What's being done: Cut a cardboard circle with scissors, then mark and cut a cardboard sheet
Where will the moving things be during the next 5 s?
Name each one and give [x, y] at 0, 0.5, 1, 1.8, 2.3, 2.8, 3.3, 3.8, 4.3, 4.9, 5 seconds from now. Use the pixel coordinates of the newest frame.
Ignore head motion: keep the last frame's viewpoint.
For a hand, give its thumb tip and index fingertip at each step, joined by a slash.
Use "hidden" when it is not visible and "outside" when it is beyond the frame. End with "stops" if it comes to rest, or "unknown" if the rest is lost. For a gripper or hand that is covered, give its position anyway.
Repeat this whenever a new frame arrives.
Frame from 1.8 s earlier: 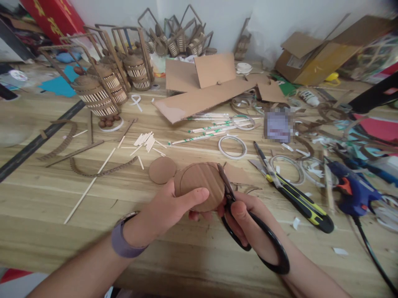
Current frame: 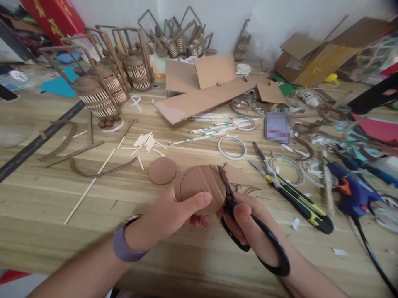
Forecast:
left hand: [219, 195]/[213, 209] [218, 193]/[210, 200] [214, 186]/[211, 211] [214, 192]/[204, 229] [212, 193]/[199, 229] [213, 194]/[199, 230] [213, 195]/[198, 228] [213, 193]/[198, 230] [214, 194]/[197, 231] [213, 194]/[198, 228] [214, 193]/[199, 222]
right hand: [240, 206]/[220, 221] [237, 208]/[220, 225] [237, 208]/[217, 223] [239, 206]/[216, 219] [240, 206]/[224, 226] [238, 208]/[219, 224] [236, 206]/[222, 226] [235, 209]/[214, 231] [234, 210]/[212, 230] [232, 212]/[211, 228] [234, 213]/[214, 227]

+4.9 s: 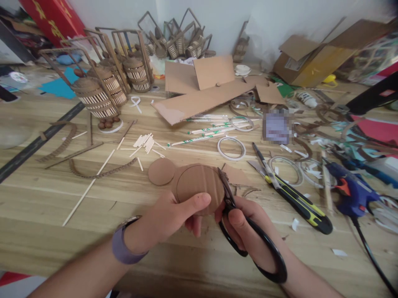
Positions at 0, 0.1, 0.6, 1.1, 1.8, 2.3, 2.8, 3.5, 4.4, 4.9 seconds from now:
left hand: [211, 194]/[197, 229] [213, 193]/[198, 223] [213, 190]/[212, 208] [214, 193]/[208, 215] [213, 194]/[207, 215] [214, 195]/[209, 216] [215, 196]/[210, 219] stops
right hand: [231, 212]/[210, 229] [232, 213]/[213, 228] [234, 214]/[212, 227] [246, 211]/[211, 222] [252, 218]/[207, 220] [243, 210]/[203, 222] [240, 212]/[216, 229] [240, 214]/[216, 232] [234, 215]/[209, 229] [233, 216]/[218, 231]

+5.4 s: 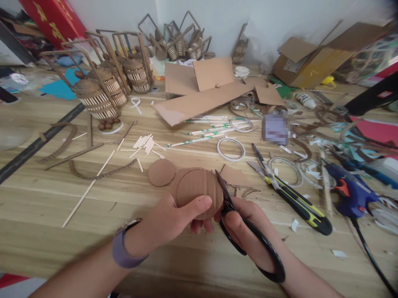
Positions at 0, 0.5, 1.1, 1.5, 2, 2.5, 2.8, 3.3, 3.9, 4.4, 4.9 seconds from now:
left hand: [215, 198]/[209, 221] [215, 197]/[208, 219] [214, 198]/[206, 226] [214, 200]/[206, 224] [216, 201]/[208, 222] [214, 200]/[206, 220] [213, 192]/[203, 207] [213, 189]/[206, 196] [217, 192]/[208, 201] [216, 194]/[210, 206] [215, 194]/[210, 206]
right hand: [233, 219]/[217, 236] [232, 214]/[213, 234] [242, 221]/[217, 233] [237, 215]/[220, 232] [237, 218]/[215, 235] [231, 219]/[221, 229] [231, 216]/[223, 225] [228, 218]/[212, 224] [241, 225]/[215, 227] [246, 228]/[216, 228] [252, 229]/[210, 228]

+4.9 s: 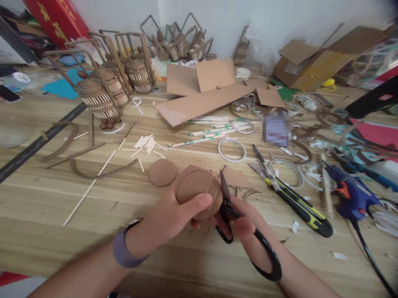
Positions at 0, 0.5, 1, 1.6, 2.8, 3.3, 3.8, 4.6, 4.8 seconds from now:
left hand: [217, 195]/[211, 207] [216, 194]/[209, 206] [217, 194]/[211, 207] [218, 195]/[215, 189] [218, 196]/[211, 213] [218, 196]/[211, 212] [219, 195]/[209, 213] [219, 196]/[212, 210] [219, 198]/[212, 215]
right hand: [254, 229]/[211, 228] [255, 229]/[203, 223] [249, 223]/[216, 231] [246, 221]/[215, 233] [247, 223]/[210, 234] [243, 222]/[210, 234] [239, 224]/[210, 237] [239, 223]/[211, 236] [242, 225]/[209, 237]

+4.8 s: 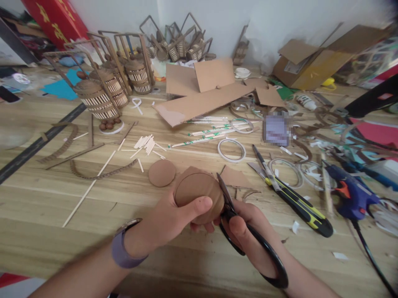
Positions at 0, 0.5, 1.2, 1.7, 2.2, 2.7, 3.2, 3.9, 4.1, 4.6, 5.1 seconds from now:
left hand: [218, 198]/[211, 216] [218, 196]/[207, 210] [218, 199]/[213, 186] [222, 200]/[211, 219] [222, 200]/[211, 213] [217, 197]/[212, 190] [210, 186]/[205, 190] [207, 185]/[201, 194] [210, 188]/[202, 190] [212, 189]/[203, 188] [212, 191]/[204, 186]
right hand: [241, 225]/[209, 237] [237, 222]/[217, 238] [255, 228]/[224, 236] [247, 228]/[219, 236] [247, 224]/[222, 235] [242, 219]/[222, 231] [239, 221]/[225, 232] [240, 221]/[220, 229] [252, 226]/[227, 237] [255, 227]/[209, 232] [246, 221]/[220, 232]

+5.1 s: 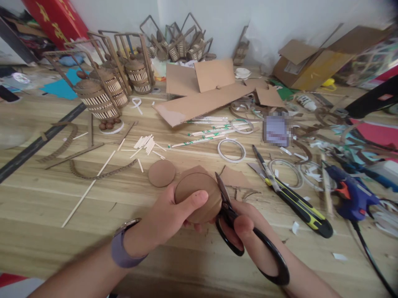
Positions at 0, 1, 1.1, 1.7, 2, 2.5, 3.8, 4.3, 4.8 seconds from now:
right hand: [246, 221]/[220, 233] [242, 223]/[222, 234] [243, 223]/[222, 234] [239, 222]/[222, 235] stops

